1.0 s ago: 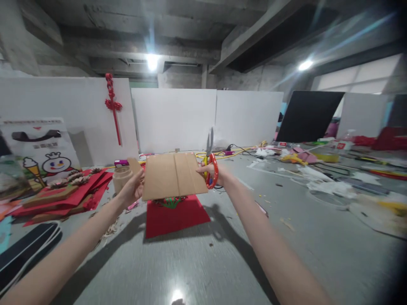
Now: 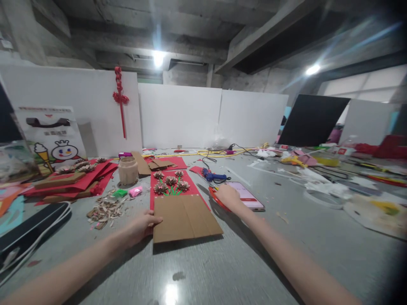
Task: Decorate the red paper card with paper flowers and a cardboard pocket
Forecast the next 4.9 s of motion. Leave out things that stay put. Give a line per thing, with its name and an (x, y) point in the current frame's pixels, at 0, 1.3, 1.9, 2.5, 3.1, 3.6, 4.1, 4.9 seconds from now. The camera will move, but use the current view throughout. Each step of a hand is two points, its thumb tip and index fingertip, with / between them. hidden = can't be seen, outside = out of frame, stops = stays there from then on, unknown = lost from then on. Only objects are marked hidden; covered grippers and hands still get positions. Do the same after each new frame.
small bag of pink clay: (135, 192) (135, 192) (135, 192) (135, 192) (140, 189) (142, 174) (161, 164) (160, 171)
left hand: (165, 220)/(166, 216) (165, 219)/(157, 225) (162, 238)/(169, 219) (162, 245)/(168, 220) (144, 193)/(144, 184) (143, 178)/(140, 177) unknown
right hand: (213, 190)/(219, 193) (211, 194)/(217, 195) (210, 194)/(217, 196) (198, 196)/(197, 190) (175, 218)/(172, 209) (161, 184)/(156, 180) (161, 172)/(159, 173) (162, 169)/(167, 172)

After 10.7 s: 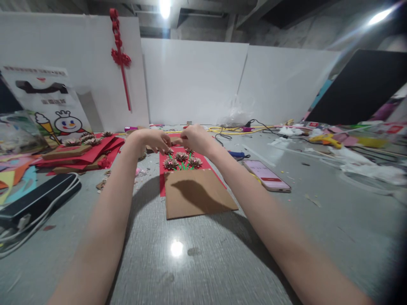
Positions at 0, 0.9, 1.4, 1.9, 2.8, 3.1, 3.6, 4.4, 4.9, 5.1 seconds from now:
thin pink clay strip: (181, 138) (176, 139) (176, 138) (176, 133) (176, 129) (179, 130) (178, 129) (176, 129) (170, 187) (168, 188)
left hand: (169, 152)/(173, 151) (174, 144)/(178, 145) (174, 145)/(178, 145) (176, 138)/(183, 134) (176, 128)/(179, 126) (177, 132)/(180, 131) (178, 128)/(178, 133) (176, 127)/(176, 134) (174, 140)/(170, 144) (172, 150)/(173, 150)
right hand: (179, 142)/(181, 145) (180, 137)/(180, 141) (179, 136)/(178, 141) (178, 129)/(175, 134) (175, 132)/(169, 123) (177, 129)/(175, 130) (178, 128)/(176, 129) (179, 129)/(177, 131) (172, 186)/(171, 187) (169, 187)/(169, 187)

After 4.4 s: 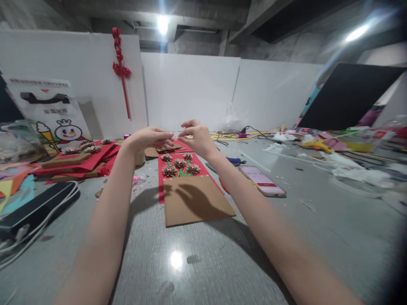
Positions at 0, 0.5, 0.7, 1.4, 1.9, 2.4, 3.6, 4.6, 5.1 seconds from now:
thin pink clay strip: (176, 138) (169, 194) (167, 195) (165, 195) (167, 195) stops
left hand: (175, 136)/(175, 143) (174, 148)/(170, 152) (172, 157)/(173, 158) (156, 192)/(166, 188) (158, 192)/(166, 193) (159, 195)/(165, 197) (164, 195)/(166, 197) (160, 195)/(164, 198) (153, 185)/(157, 183)
right hand: (177, 138)/(176, 139) (171, 193)/(171, 194) (169, 194)/(169, 194) (169, 196)/(169, 197) (170, 196)/(169, 197) (170, 196)/(168, 196) (175, 194)/(172, 198) (174, 196)/(169, 199) (175, 189)/(171, 193)

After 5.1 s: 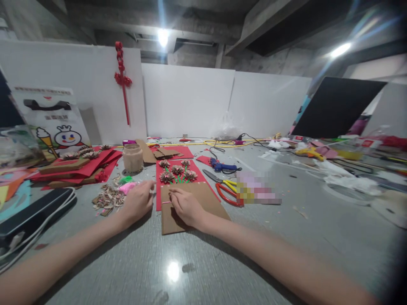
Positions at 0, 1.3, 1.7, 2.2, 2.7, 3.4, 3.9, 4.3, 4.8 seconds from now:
small bag of pink clay: (127, 188) (165, 151) (168, 152) (169, 148) (169, 155) (170, 150) stops
left hand: (150, 192)/(154, 190) (167, 158)/(171, 148) (169, 160)/(172, 152) (169, 154)/(172, 149) (166, 161)/(170, 155) (170, 157)/(174, 155) (168, 157)/(173, 158) stops
right hand: (172, 195)/(168, 200) (170, 153)/(168, 150) (178, 156)/(171, 152) (178, 151)/(172, 150) (176, 153)/(172, 154) (177, 153)/(173, 155) (174, 156)/(174, 158) stops

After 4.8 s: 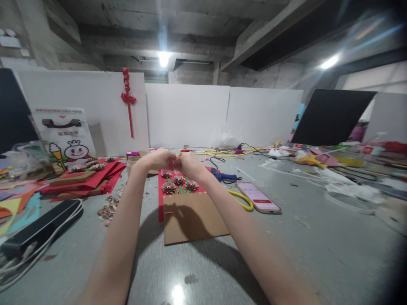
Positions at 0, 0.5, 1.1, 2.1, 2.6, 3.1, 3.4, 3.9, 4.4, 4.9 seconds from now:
small bag of pink clay: (174, 162) (174, 162) (173, 161) (177, 162) (177, 163) (173, 167) (151, 179) (147, 182) (177, 165) (178, 161)
left hand: (171, 168)/(173, 169) (173, 167)/(176, 168) (172, 166)/(174, 166) (173, 166)/(174, 167) (173, 167)/(176, 167) (169, 170)/(172, 169) (155, 180)/(155, 179) (151, 183)/(150, 181) (174, 169)/(179, 164) (175, 165)/(178, 159)
right hand: (176, 166)/(176, 170) (178, 166)/(177, 169) (177, 164)/(176, 167) (178, 166)/(179, 170) (180, 168)/(180, 169) (182, 160)/(185, 163) (188, 162)/(192, 166) (191, 162)/(194, 168) (182, 160)/(177, 160) (185, 160)/(180, 160)

